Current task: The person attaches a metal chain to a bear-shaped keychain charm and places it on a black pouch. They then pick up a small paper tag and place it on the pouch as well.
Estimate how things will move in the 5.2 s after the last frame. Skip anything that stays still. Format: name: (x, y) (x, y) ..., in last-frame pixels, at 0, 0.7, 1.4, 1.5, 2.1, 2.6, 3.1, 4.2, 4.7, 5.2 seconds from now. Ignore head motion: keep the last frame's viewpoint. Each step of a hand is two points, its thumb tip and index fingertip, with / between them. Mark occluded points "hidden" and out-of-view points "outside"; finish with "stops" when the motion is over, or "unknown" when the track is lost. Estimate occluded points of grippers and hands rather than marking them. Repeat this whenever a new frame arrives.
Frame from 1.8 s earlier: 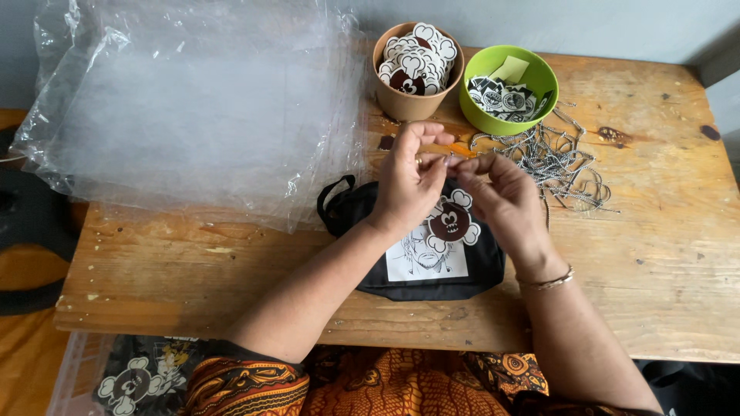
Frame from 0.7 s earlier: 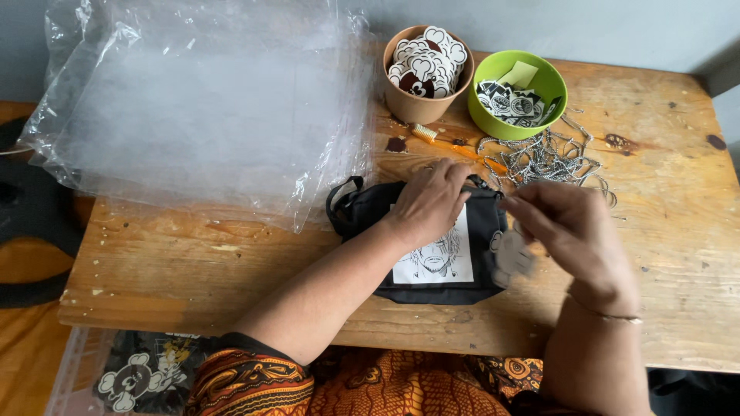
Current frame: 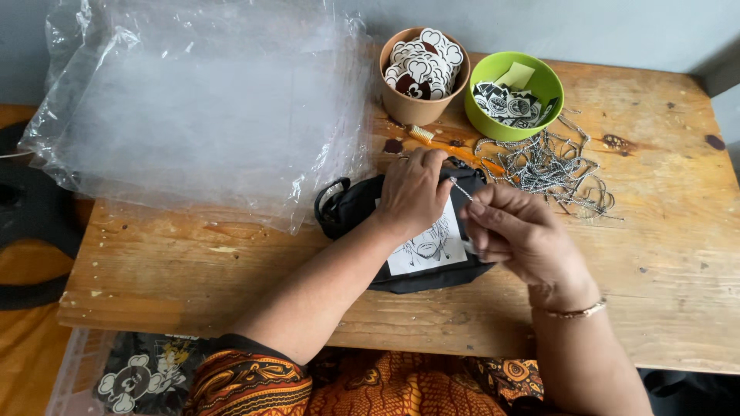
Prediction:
skull-and-crossbones charm on ball chain: (478, 244) (460, 241) (459, 240) (460, 241) (459, 241) (438, 242) (446, 240) (451, 240) (462, 244) (463, 247)
left hand: (450, 184)/(444, 157) (439, 175)/(439, 172) (423, 183)/(436, 180) (425, 182)/(437, 184) (450, 184)/(447, 188) (444, 185)/(455, 177) (441, 186)/(447, 181) (439, 174)/(438, 179) (441, 179)/(447, 176) (443, 179)/(449, 179)
right hand: (474, 208)/(467, 218) (456, 189)/(446, 199) (446, 189)/(440, 200) (447, 188)/(441, 201) (460, 182)/(449, 190) (456, 188)/(447, 198) (445, 190)/(441, 188) (449, 183)/(446, 190) stops

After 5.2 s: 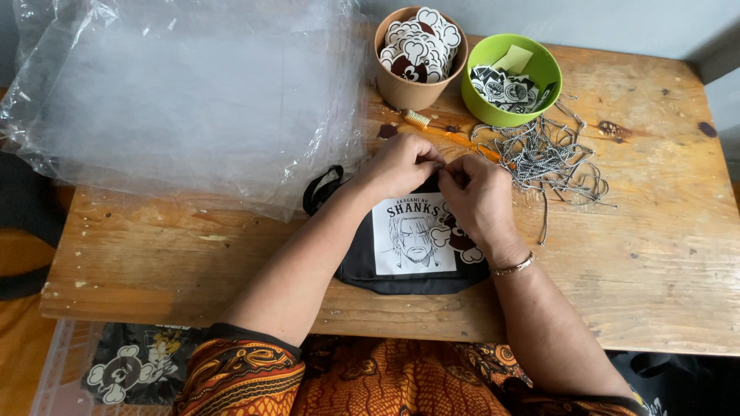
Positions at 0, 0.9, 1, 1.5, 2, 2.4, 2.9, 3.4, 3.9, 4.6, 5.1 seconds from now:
left hand: (440, 165)/(446, 166) (440, 164)/(444, 158) (440, 162)/(445, 162) (437, 168)/(440, 171) (435, 173)/(435, 177) (429, 172)/(431, 180) (425, 162)/(430, 172) (441, 169)/(443, 164) (447, 171)/(450, 168) (446, 169)/(450, 163) (446, 168)/(449, 160)

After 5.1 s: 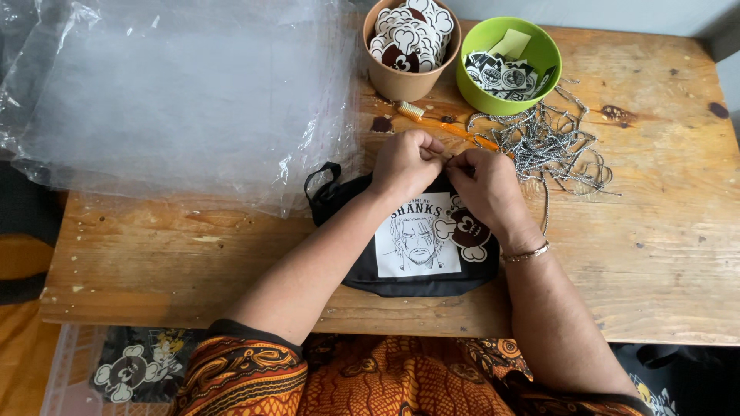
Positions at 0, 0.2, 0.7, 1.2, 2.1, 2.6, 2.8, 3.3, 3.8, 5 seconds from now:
left hand: (441, 161)/(444, 152) (441, 163)/(443, 151) (438, 164)/(438, 146) (433, 167)/(432, 143) (432, 166)/(425, 137) (433, 164)/(422, 134) (430, 169)/(424, 138) (430, 168)/(424, 140) (431, 166)/(438, 154) (440, 170)/(441, 165)

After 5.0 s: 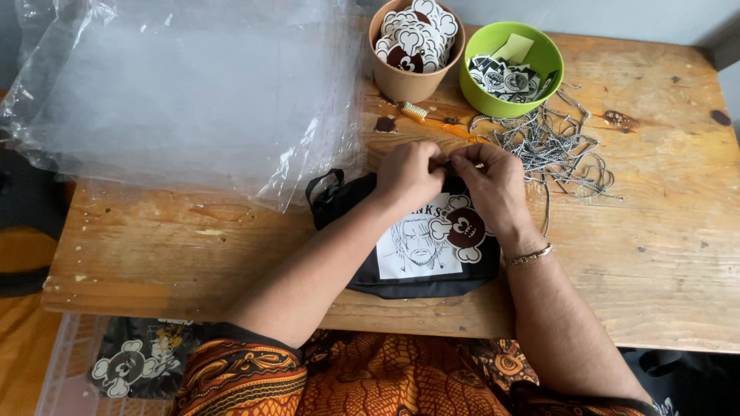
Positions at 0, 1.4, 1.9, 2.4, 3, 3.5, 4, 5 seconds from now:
left hand: (442, 169)/(443, 165) (444, 169)/(447, 162) (439, 170)/(448, 160) (436, 168)/(448, 153) (434, 170)/(439, 147) (434, 167)/(430, 142) (434, 169)/(434, 146) (434, 168)/(428, 132)
right hand: (456, 158)/(452, 159) (449, 174)/(449, 169) (447, 175)/(447, 172) (446, 171)/(448, 167) (440, 172)/(442, 164) stops

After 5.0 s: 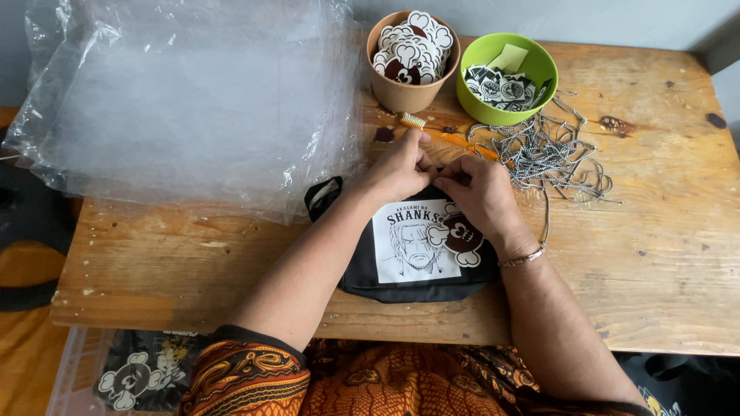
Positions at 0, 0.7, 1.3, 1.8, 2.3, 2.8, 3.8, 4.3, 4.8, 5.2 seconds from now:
left hand: (433, 176)/(427, 141) (433, 174)/(427, 142) (432, 177)/(428, 141) (434, 175)/(428, 140) (433, 172)/(424, 140) (429, 172)/(421, 138) (429, 171)/(427, 178) (443, 178)/(430, 180) (444, 181)/(430, 176) (445, 183)/(434, 181)
right hand: (438, 183)/(441, 176) (444, 179)/(438, 172) (444, 184)/(439, 173) (444, 182)/(441, 171) (444, 181)/(439, 169) (439, 178)/(437, 168) (450, 176)/(442, 167) (459, 163)/(452, 160) (453, 166)/(446, 162) (451, 166)/(444, 161)

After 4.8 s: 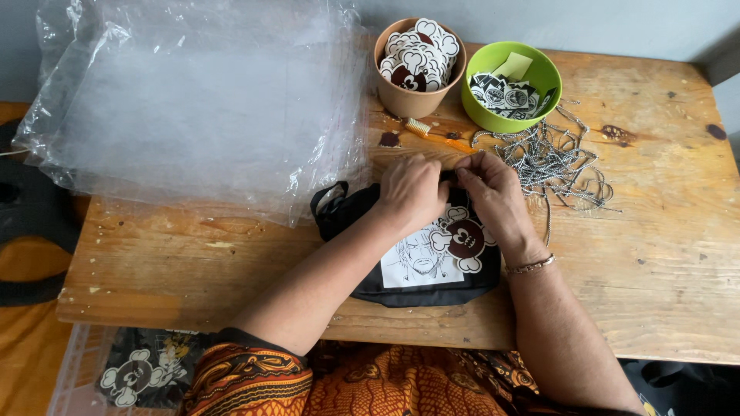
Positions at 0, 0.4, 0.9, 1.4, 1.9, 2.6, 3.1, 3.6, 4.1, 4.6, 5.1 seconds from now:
left hand: (447, 186)/(434, 181) (448, 188)/(438, 186) (447, 177)/(445, 175) (443, 176)/(446, 176) (441, 176)/(447, 171) (434, 179)/(439, 180) (434, 180)/(435, 185) (434, 178)/(436, 185) (433, 177)/(431, 185) stops
right hand: (457, 172)/(450, 168) (455, 172)/(448, 167) (452, 175)/(447, 170) (446, 186)/(445, 180) (445, 181)/(448, 172) (442, 184)/(445, 179) (439, 186)/(446, 183) (444, 183)/(446, 183) (441, 185)/(444, 180) stops

